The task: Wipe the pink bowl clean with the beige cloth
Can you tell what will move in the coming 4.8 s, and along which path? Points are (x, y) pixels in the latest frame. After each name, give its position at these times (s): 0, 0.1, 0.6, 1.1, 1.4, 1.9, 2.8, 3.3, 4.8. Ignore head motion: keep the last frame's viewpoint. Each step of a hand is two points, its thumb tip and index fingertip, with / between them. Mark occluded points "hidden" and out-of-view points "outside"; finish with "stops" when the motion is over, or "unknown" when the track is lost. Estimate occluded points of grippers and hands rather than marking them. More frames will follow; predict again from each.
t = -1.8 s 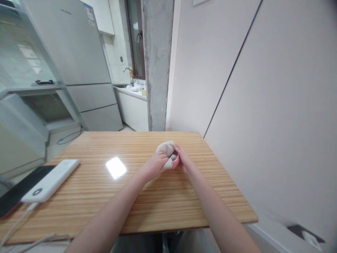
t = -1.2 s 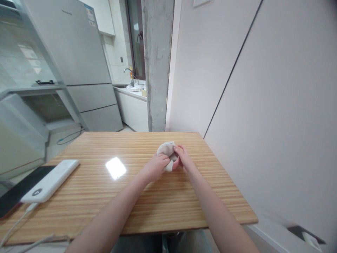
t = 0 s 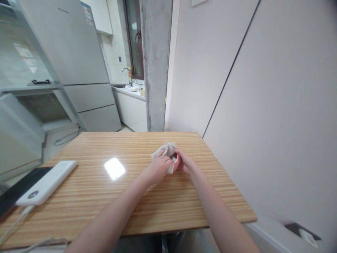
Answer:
pink bowl: (177, 162) (176, 161) (172, 156) (172, 150) (174, 160) (171, 148) (176, 162) (174, 149) (168, 149)
left hand: (167, 167)/(170, 170) (167, 167)/(171, 167) (170, 161)/(167, 163) (168, 164)/(169, 165) (171, 166)/(170, 169) (171, 163)/(173, 164) (170, 167)/(171, 169) (169, 166)/(174, 162) (172, 165)/(169, 162)
right hand: (172, 150)/(169, 151) (173, 151)/(171, 150) (171, 150)/(172, 146) (170, 150)/(173, 146) (172, 149)/(171, 146) (172, 148)/(173, 146) (168, 152)/(170, 149) (171, 149)/(173, 145) (169, 150)/(170, 149)

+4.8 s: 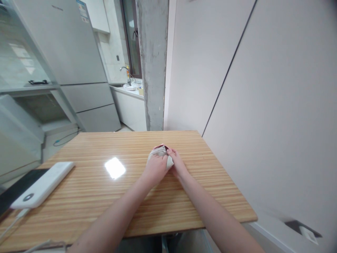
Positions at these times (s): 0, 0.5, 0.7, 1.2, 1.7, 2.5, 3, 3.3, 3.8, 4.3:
pink bowl: (167, 149) (170, 149) (170, 152) (168, 160) (171, 155) (173, 153) (171, 159) (176, 151) (174, 149) (175, 157)
beige cloth: (161, 154) (163, 152) (159, 152) (165, 151) (163, 149) (166, 146) (167, 148) (168, 144) (166, 149) (167, 152)
left hand: (171, 165)/(168, 162) (170, 166)/(171, 163) (166, 162)/(168, 160) (162, 157)/(166, 152) (165, 159)/(169, 157) (169, 160)/(171, 153) (164, 160)/(170, 155) (171, 160)/(173, 153) (166, 162)/(167, 151) (166, 162)/(168, 159)

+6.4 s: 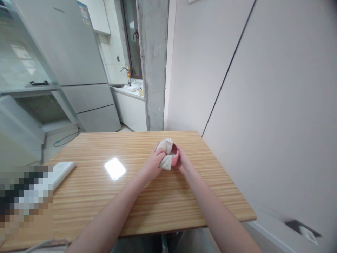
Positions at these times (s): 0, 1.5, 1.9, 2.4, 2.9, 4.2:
pink bowl: (174, 157) (166, 156) (170, 154) (164, 152) (170, 152) (164, 157)
beige cloth: (166, 152) (156, 142) (159, 143) (154, 142) (158, 145) (155, 145)
left hand: (163, 163)/(170, 159) (153, 147)/(152, 139) (162, 152)/(162, 144) (158, 150)/(155, 142) (162, 151)/(162, 145) (157, 150)/(156, 142)
right hand: (175, 145)/(171, 145) (172, 149)/(170, 146) (175, 148)/(175, 146) (168, 149)/(171, 148) (173, 149)/(174, 146) unknown

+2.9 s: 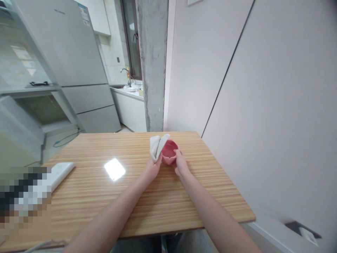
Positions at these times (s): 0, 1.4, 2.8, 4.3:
pink bowl: (169, 153) (163, 157) (162, 157) (163, 154)
left hand: (161, 152)/(162, 146) (156, 151)/(156, 142) (155, 150)/(156, 144) (159, 152)/(157, 145)

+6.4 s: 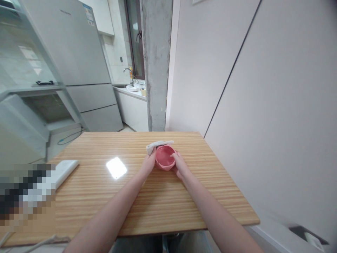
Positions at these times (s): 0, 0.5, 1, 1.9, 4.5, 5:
pink bowl: (165, 157) (172, 153) (167, 152) stops
beige cloth: hidden hidden (155, 149) (156, 153) (158, 160) (162, 165)
right hand: (170, 156)/(171, 151) (180, 151)/(180, 149) (175, 147)/(172, 147) (174, 147)/(172, 146) unknown

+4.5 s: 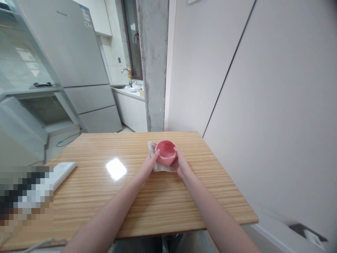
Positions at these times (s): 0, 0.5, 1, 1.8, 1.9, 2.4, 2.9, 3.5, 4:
pink bowl: (166, 153) (167, 154) (170, 153) (195, 150) stops
beige cloth: (157, 161) (160, 166) (164, 169) (162, 158) (161, 157) (163, 158) (163, 156) (166, 161) (165, 156)
left hand: (160, 149)/(160, 145) (164, 151)/(163, 147) (164, 153)/(165, 150) (158, 152)/(158, 150) (157, 152)/(158, 150) (158, 153)/(159, 151) (158, 150)/(159, 149) (163, 154)/(160, 149) (166, 157)/(170, 152)

